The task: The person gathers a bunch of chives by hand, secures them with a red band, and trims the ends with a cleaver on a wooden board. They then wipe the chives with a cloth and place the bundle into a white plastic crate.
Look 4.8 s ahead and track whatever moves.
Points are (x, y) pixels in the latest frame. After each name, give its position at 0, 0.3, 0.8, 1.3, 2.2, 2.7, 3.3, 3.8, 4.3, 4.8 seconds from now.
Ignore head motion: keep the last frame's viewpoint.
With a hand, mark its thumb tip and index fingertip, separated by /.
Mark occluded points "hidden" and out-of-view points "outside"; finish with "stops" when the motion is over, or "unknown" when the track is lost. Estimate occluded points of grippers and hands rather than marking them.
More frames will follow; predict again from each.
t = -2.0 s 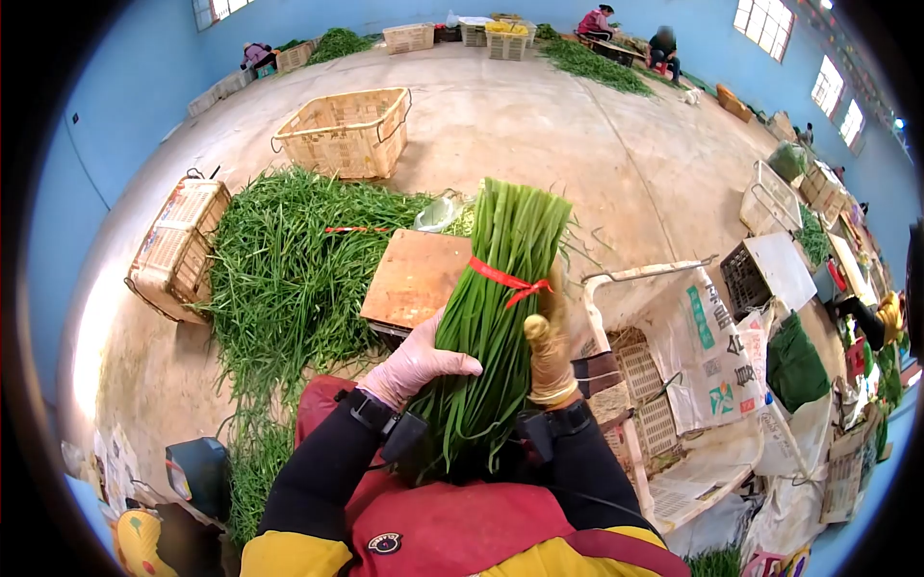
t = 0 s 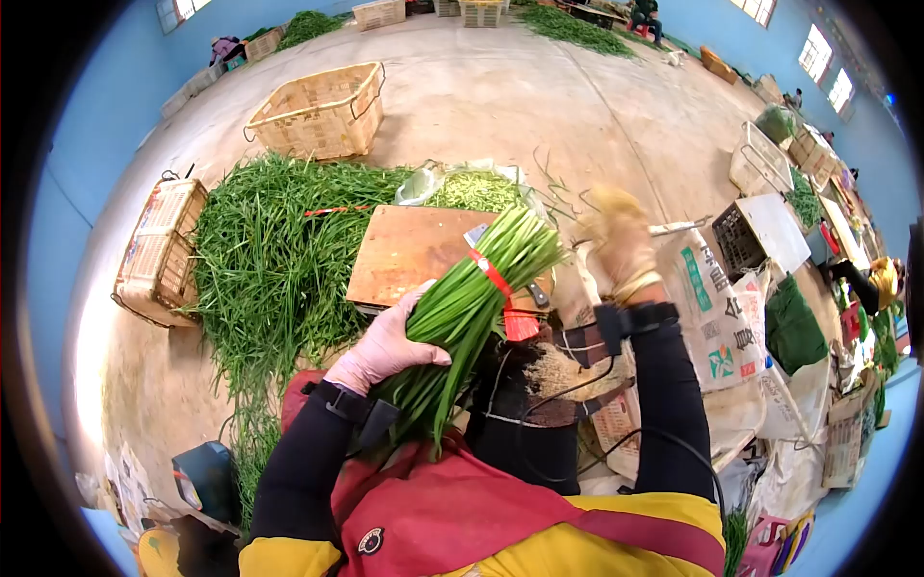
chive bundle with red band: (455, 317) (439, 308) (422, 314) (430, 313) (427, 309) (416, 306) (390, 295) (403, 258) stops
cleaver with black handle: (491, 248) (491, 248) (491, 248) (491, 248) (491, 248) (491, 248) (491, 248) (491, 248) (491, 248) (470, 201)
left hand: (444, 358)/(438, 282) (434, 349)/(423, 276) (417, 350)/(408, 277) (420, 358)/(407, 279) (422, 360)/(398, 279) (400, 353)/(384, 277) (367, 331)/(382, 257) (390, 284)/(409, 225) (397, 288)/(414, 238) (389, 279)/(408, 236)
right hand: (572, 237)/(577, 221) (560, 253)/(557, 226) (583, 239)/(585, 233) (555, 204)/(554, 206) (531, 227)/(531, 215) (589, 255)/(564, 239) (508, 257)/(510, 247) (495, 233)/(496, 237) (490, 250)/(486, 255) (513, 274)/(520, 254)

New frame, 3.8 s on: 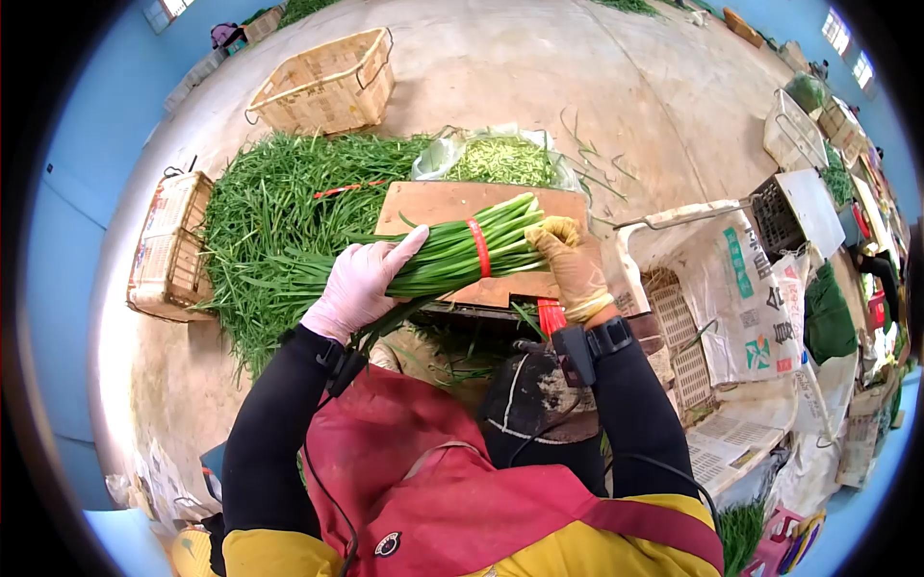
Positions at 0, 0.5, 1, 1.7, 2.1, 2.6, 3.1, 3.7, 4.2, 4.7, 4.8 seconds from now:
chive bundle with red band: (419, 264) (435, 256) (429, 251) (433, 309) (430, 316) (429, 316) (404, 282) (457, 248) (371, 291) (364, 335) (353, 346)
cleaver with black handle: (580, 364) (580, 364) (502, 196) (549, 198) (523, 222) (514, 232) (558, 212) (556, 244) stops
left hand: (406, 292)/(423, 223) (417, 281)/(433, 224) (407, 273)/(427, 223) (415, 293)/(424, 291) (409, 305)/(411, 309) (400, 304)/(412, 300) (378, 279)/(388, 270) (433, 257)/(434, 224) (337, 308)/(329, 268) (273, 312)/(295, 273) (254, 327)/(280, 286)
right hand: (531, 229)/(532, 233) (521, 233)/(517, 239) (547, 259)/(555, 235) (576, 261)/(579, 248) (543, 274)/(546, 272) (536, 276)/(538, 271) (566, 243)/(572, 230) (481, 249)/(485, 204) (443, 356)/(428, 218) (499, 338)/(493, 287) (602, 320)/(605, 284)

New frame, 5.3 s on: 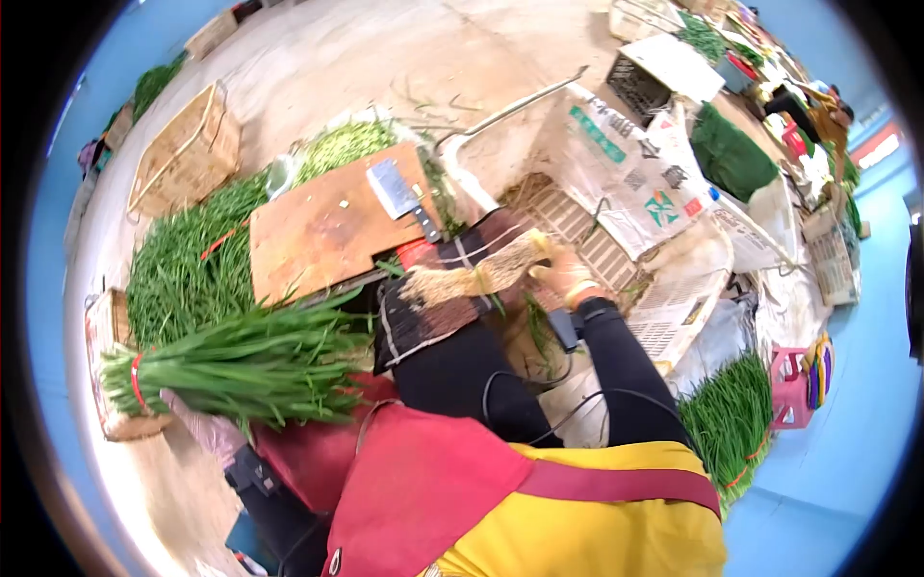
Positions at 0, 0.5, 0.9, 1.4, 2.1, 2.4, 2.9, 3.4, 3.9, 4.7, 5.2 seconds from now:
chive bundle with red band: (238, 371) (218, 349) hidden hidden hidden (280, 293) (278, 307) (271, 278) (258, 292) (238, 335) (262, 313)
dark brown and beige cloth: (462, 281) (394, 293) (408, 354) stops
white printed woven sack: (628, 173) (628, 173) (628, 173) (631, 163) (651, 145) (640, 120) (703, 169) stops
right hand: (536, 266)/(537, 229) (435, 361)/(402, 336) (648, 203)/(655, 197) (686, 188)/(705, 214) (669, 147)/(661, 148) (739, 100)/(749, 96) (722, 193)/(724, 187) (615, 225)/(610, 216) (396, 269)/(352, 230) (288, 260)/(286, 261) (404, 170)/(370, 185)

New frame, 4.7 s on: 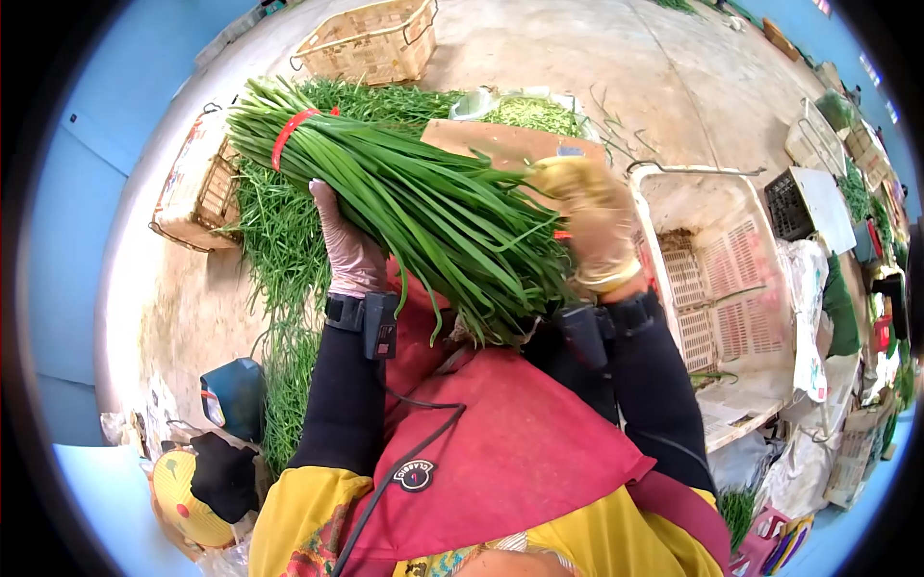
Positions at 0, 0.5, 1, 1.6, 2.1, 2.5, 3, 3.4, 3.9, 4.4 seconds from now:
chive bundle with red band: (404, 202) (416, 202) (496, 192) (482, 180) stops
left hand: (307, 184)/(346, 153) (382, 136)/(385, 138) (493, 168)/(482, 147) (541, 251)/(533, 228) (509, 257)/(505, 239) (521, 262)/(517, 250) (534, 255)/(531, 243) (535, 262)/(524, 260) (539, 249)/(541, 234) (541, 226)/(542, 212)
right hand: (562, 168)/(551, 168) (638, 167)/(597, 160) (616, 169)/(587, 162) (545, 176)/(533, 175) (511, 193)/(500, 189) (521, 189)/(508, 185) (539, 180)/(526, 172) (532, 199)/(517, 191) (554, 215)/(556, 199) (528, 213)/(531, 204)

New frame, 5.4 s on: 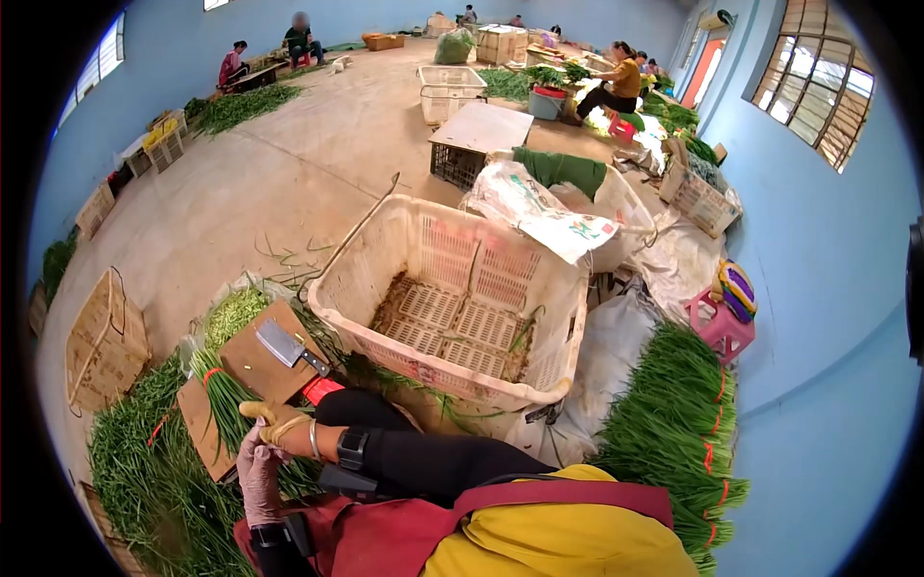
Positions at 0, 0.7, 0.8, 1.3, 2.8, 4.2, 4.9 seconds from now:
left hand: (263, 442)/(261, 419) (304, 447)/(294, 427) (305, 446)/(297, 429) (275, 440)/(276, 440) (248, 442)/(253, 436) (296, 442)/(287, 442) (267, 450)/(277, 442)
right hand: (262, 423)/(246, 401) (289, 464)/(290, 460) (299, 466)/(299, 462) (297, 463)/(292, 462) (261, 420)/(245, 415) (261, 417)/(247, 406) (266, 441)/(247, 423)

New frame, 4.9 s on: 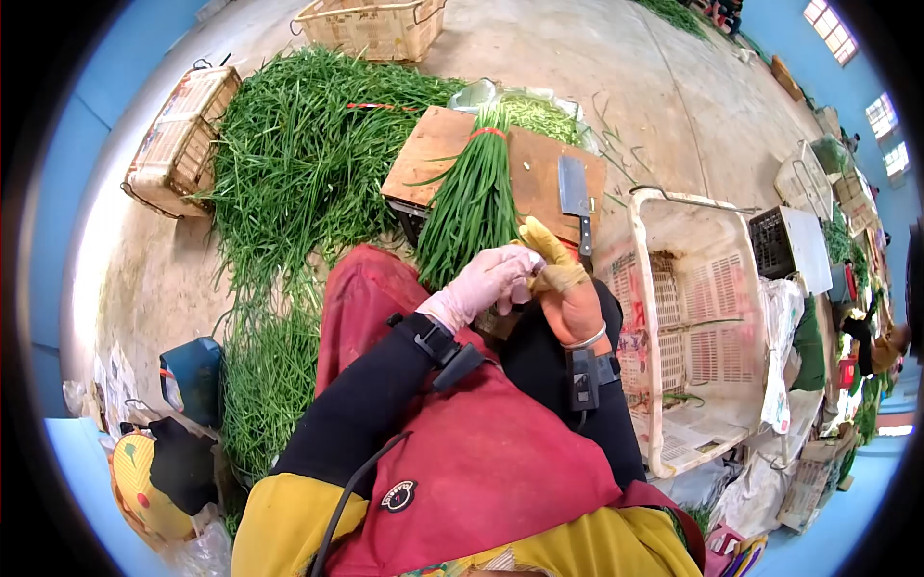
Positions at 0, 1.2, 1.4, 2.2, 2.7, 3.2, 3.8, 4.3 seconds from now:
left hand: (529, 264)/(537, 266) (514, 250)/(520, 257) (473, 228)/(481, 232) (538, 261)/(543, 255) (477, 237)/(482, 242) (484, 241)/(485, 247) (492, 262)/(495, 245) (481, 263)/(491, 244)
right hand: (546, 262)/(538, 223) (517, 263)/(511, 238) (515, 280)/(501, 266) (494, 289)/(491, 281) (515, 266)/(492, 258) (513, 268)/(502, 250) (531, 268)/(522, 246) (530, 268)/(524, 246)

